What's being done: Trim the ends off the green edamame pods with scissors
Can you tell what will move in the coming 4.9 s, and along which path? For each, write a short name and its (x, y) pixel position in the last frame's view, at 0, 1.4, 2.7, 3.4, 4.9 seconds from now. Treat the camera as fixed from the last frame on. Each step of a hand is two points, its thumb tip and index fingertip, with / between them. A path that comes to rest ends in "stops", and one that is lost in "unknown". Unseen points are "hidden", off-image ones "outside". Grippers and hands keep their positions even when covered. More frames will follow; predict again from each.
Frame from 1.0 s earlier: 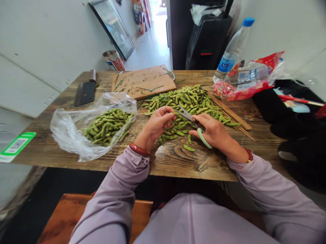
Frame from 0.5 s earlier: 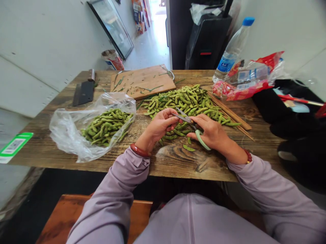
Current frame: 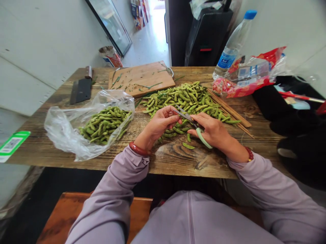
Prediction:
green edamame pod: hidden hidden hidden (165, 117) (173, 117)
left hand: (183, 117)/(178, 116) (172, 124)/(170, 125) (170, 106)/(164, 111) (165, 119)/(164, 119) (186, 121)/(184, 120)

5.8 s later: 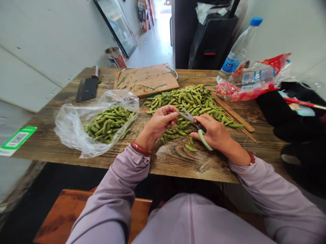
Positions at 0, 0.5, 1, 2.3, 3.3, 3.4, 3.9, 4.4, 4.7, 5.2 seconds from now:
green edamame pod: (174, 114) (178, 117) (161, 114) hidden hidden hidden hidden hidden hidden hidden
green edamame pod: hidden hidden hidden (166, 119) (178, 118) (179, 119) (179, 121) (178, 120) (174, 113) (176, 115)
left hand: (182, 115)/(177, 113) (187, 119)/(180, 118) (171, 103)/(166, 108) (165, 121)/(165, 121) (182, 121)/(182, 122) (183, 122)/(183, 123) (186, 126)/(189, 124) (184, 123)/(183, 123) (179, 115)/(174, 114) (182, 116)/(177, 114)

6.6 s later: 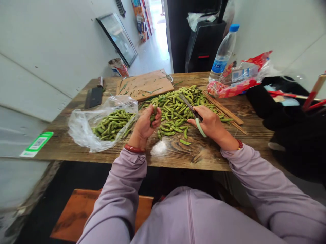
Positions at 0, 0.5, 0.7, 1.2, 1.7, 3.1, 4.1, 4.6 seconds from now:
scissors with pale green handles: (194, 113) (193, 116) (193, 117) (192, 116) (203, 105) (186, 106) (181, 114) (196, 107)
left hand: (156, 103)/(159, 112) (111, 109)/(112, 106) (112, 104)/(116, 103) (157, 141)/(165, 127) (179, 114)/(178, 113) (215, 132)/(217, 128) (277, 199)/(285, 190) (259, 191)/(285, 187)
right hand: (189, 120)/(189, 110) (188, 123)/(188, 113) (187, 124)/(188, 113) (187, 124)/(187, 113) (195, 110)/(197, 102) (186, 114)/(185, 103) (183, 119)/(180, 107) (190, 110)/(192, 96)

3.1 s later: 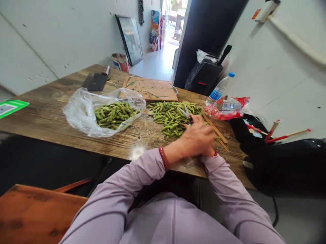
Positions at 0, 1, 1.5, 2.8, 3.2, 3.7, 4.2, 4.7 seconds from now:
scissors with pale green handles: (188, 117) (182, 122) (196, 120) (201, 118) (194, 122) (195, 126) stops
green edamame pod: hidden hidden hidden (179, 116) (184, 120) (185, 121) (187, 123) (187, 124)
left hand: (211, 142)/(212, 140) (249, 202)/(253, 196) (238, 194)/(254, 192) (181, 118)/(182, 116) (188, 118)/(186, 119) (191, 123)/(191, 124) (193, 126)/(195, 126) (193, 127)/(194, 126)
right hand: (186, 123)/(188, 114) (182, 127)/(183, 117) (191, 121)/(196, 110) (194, 118)/(196, 112) (188, 125)/(190, 116) (190, 133)/(191, 122) stops

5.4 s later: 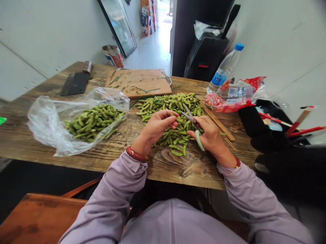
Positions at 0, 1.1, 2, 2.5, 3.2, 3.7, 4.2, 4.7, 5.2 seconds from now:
green edamame pod: hidden hidden (171, 123) (172, 120) (174, 118) (172, 116) (161, 113) hidden hidden
left hand: (179, 118)/(178, 117) (180, 119)/(178, 117) (174, 124)/(172, 125) (177, 124)/(177, 123) (180, 121)/(176, 119) (178, 118)/(173, 116) (163, 103)/(160, 110) (175, 126)/(173, 128) (179, 123)/(177, 122)

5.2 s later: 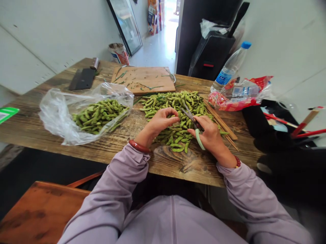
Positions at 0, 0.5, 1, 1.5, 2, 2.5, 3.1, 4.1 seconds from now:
green edamame pod: (176, 116) (177, 115) (172, 110) (172, 110) hidden hidden hidden hidden
green edamame pod: hidden hidden hidden hidden hidden (171, 121) (176, 115) (177, 120)
left hand: (181, 120)/(179, 119) (183, 117)/(178, 116) (177, 112)/(171, 110) (173, 111)/(168, 109) (174, 117)/(174, 119) (168, 123)/(170, 121) (182, 117)/(179, 120) (186, 124)/(187, 124)

